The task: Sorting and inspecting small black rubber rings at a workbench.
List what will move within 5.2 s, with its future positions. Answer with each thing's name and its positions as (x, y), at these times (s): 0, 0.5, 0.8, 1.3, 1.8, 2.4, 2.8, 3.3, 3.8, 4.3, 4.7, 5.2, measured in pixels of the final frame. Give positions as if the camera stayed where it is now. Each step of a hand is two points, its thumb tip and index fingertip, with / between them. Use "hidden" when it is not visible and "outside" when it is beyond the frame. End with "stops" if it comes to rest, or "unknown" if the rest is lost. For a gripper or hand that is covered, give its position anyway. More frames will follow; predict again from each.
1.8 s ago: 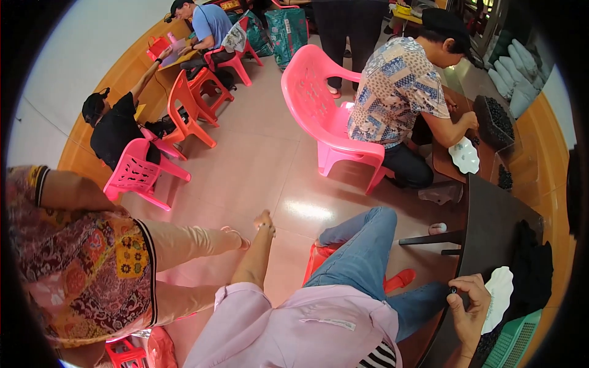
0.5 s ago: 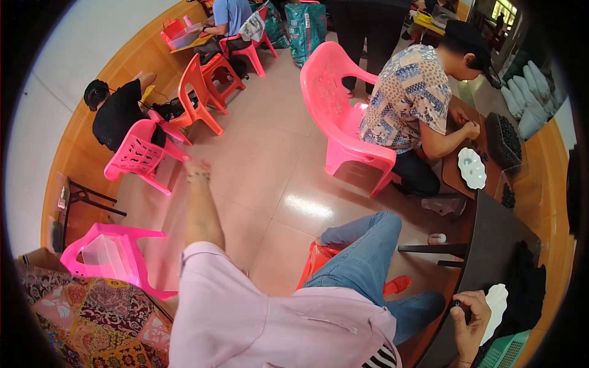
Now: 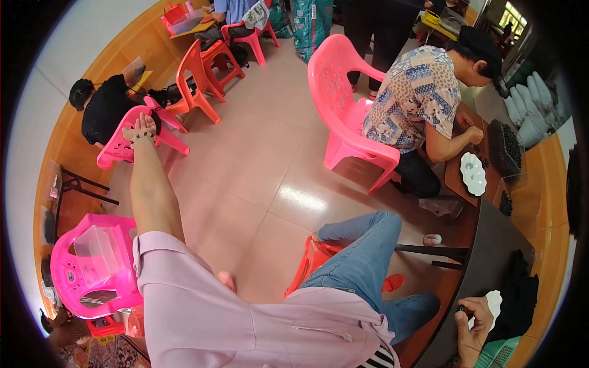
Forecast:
black ring with metal insert: (460, 308) (457, 306) (454, 307) (450, 309) (447, 312) (451, 315) (453, 324) (442, 319) (435, 325) (433, 311) (431, 306) (435, 310)
left hand: (123, 130)/(138, 119) (138, 138)/(153, 127) (163, 150)/(178, 143) (323, 219)/(327, 221) outside outside (440, 282)/(445, 276) (441, 308)/(440, 319) (430, 320)/(431, 326) (435, 307)/(432, 314) (432, 301)/(430, 308) (436, 306)/(434, 313)
right hand: (456, 311)/(462, 307) (454, 308)/(459, 306) (448, 311)/(454, 306) (444, 312)/(452, 306) (441, 317)/(451, 306) (445, 319)/(454, 311) (447, 330)/(459, 321) (440, 327)/(453, 316) (433, 333)/(444, 325) (464, 362)/(465, 361) outside outside

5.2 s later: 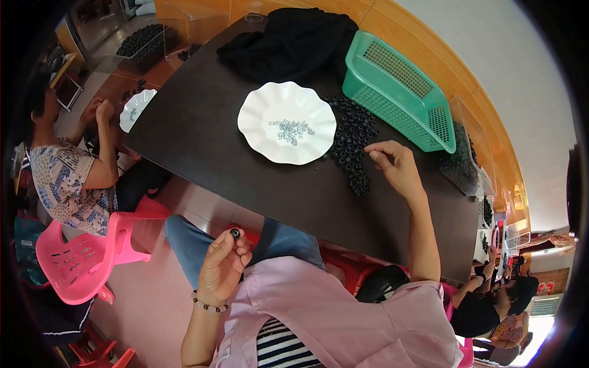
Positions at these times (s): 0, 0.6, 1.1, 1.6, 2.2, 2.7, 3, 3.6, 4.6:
black ring with metal insert: (235, 234) (256, 229) (252, 233) (255, 236) (261, 252) (261, 250) (262, 251) (258, 247) (252, 254)
small black ring: (366, 151) (271, 221) (259, 236) (257, 237) (266, 251) (265, 250) (266, 250) (263, 247) hidden
left hand: (226, 235)/(240, 232) (244, 231)/(260, 231) (241, 237)/(255, 232) (246, 240)/(258, 233) (254, 255)/(262, 243) (258, 251)/(264, 245) (260, 253)/(264, 250) (256, 249)/(261, 247) (247, 257)/(253, 253)
right hand: (373, 154)/(371, 148) (277, 227)/(270, 214) (267, 246)/(263, 231) (266, 247)/(260, 234) (274, 267)/(245, 246) (271, 264)/(247, 245) (270, 260)/(249, 248) (266, 266)/(244, 244) (259, 266)/(243, 252)

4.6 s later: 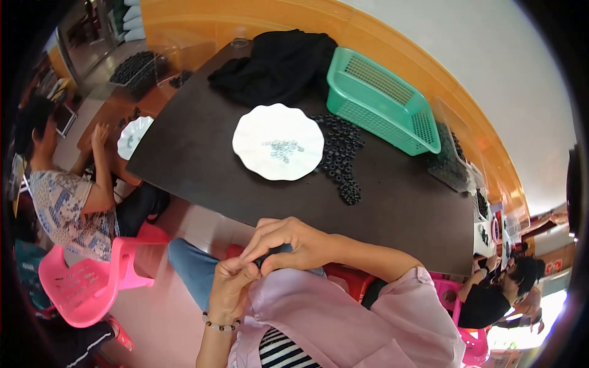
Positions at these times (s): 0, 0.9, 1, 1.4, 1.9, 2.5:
black ring with metal insert: (257, 264) (254, 256) (255, 257) (254, 252) hidden hidden
left hand: (253, 268)/(258, 264) (243, 257)/(255, 258) (247, 259)/(257, 260) (247, 251)/(259, 255) (258, 242)/(273, 245) (239, 244)/(249, 246)
right hand: (265, 274)/(249, 262) (260, 264)/(250, 256) (261, 264)/(252, 259) (257, 266)/(247, 250) (310, 211)/(309, 195) (457, 140)/(460, 142)

